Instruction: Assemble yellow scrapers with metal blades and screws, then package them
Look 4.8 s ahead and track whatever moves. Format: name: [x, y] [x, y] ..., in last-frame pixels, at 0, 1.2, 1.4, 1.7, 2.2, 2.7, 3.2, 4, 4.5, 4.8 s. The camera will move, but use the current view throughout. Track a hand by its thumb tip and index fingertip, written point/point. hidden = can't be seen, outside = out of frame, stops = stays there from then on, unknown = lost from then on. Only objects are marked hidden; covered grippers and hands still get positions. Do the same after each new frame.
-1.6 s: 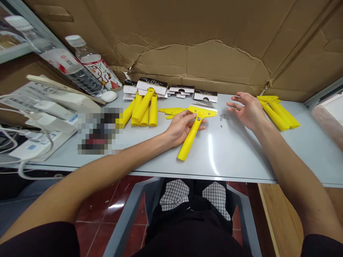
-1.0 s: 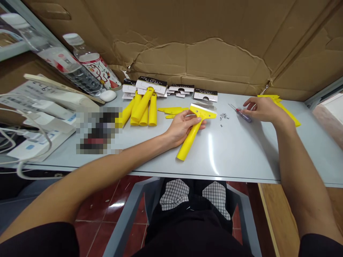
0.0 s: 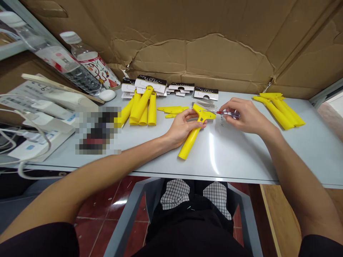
right hand: [226, 116]/[219, 115] [225, 112]/[216, 112] [223, 114]/[217, 111] [222, 111]/[220, 114] [220, 112]/[221, 114] [223, 114]/[222, 117] [222, 110]/[224, 116] [224, 112]/[225, 110] [223, 114]/[224, 108] [220, 113]/[225, 113]

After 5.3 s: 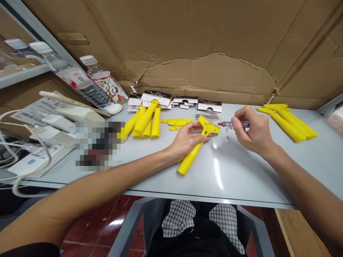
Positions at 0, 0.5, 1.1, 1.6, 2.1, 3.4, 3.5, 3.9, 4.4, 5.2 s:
right hand: [232, 120]/[235, 125] [227, 127]/[230, 127] [227, 126]/[230, 124] [226, 123]/[230, 127] [227, 123]/[230, 127] [232, 124]/[227, 123] [233, 124]/[228, 124] [231, 126]/[227, 130] [227, 124]/[227, 126] [226, 128]/[227, 126]

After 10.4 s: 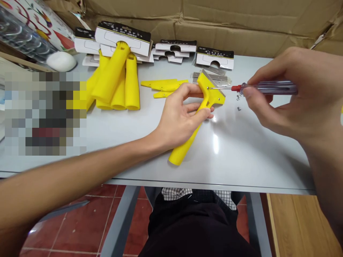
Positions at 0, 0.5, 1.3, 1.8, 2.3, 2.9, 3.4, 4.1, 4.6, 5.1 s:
right hand: [244, 89]/[251, 89] [246, 87]/[254, 84] [245, 91]/[248, 89] [247, 88]/[245, 92] [247, 89]/[246, 89] [249, 86]/[246, 90] [255, 90]/[246, 96] [251, 88]/[246, 93] [241, 92]/[244, 88] [246, 87]/[253, 89]

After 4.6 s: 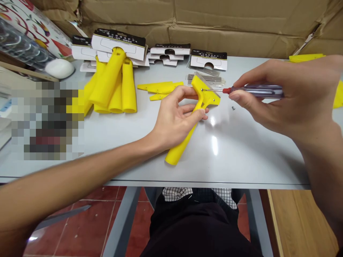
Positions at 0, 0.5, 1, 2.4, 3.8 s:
yellow scraper with metal blade: [191, 123] [191, 123] [191, 124] [189, 118] [217, 103]
screwdriver with clear purple handle: [245, 91] [247, 89] [246, 88] [259, 87] [283, 90]
left hand: [210, 110]/[202, 98] [212, 110]/[202, 97] [208, 109]/[201, 97] [204, 94]/[200, 94] [215, 90]/[208, 89]
right hand: [232, 92]/[235, 88] [236, 87]/[243, 88] [234, 88]/[238, 92] [257, 93]/[256, 92] [208, 106]/[210, 99]

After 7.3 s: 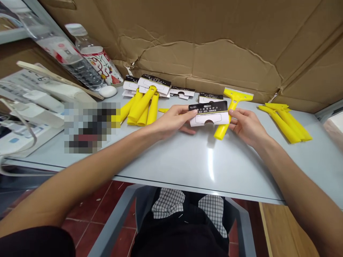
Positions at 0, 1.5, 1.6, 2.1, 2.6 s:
yellow scraper with metal blade: [229, 113] [232, 109] [231, 109] [231, 113] [220, 111]
black and white cardboard sleeve: [209, 114] [209, 130] [210, 130] [211, 133] [209, 120]
left hand: [201, 112]/[201, 118] [209, 135]/[205, 121] [209, 138]/[206, 123] [209, 140]/[209, 131] [209, 130]/[205, 123]
right hand: [225, 110]/[228, 113] [222, 113]/[223, 113] [221, 114]/[222, 114] [233, 103]/[232, 105] [226, 111]/[223, 112]

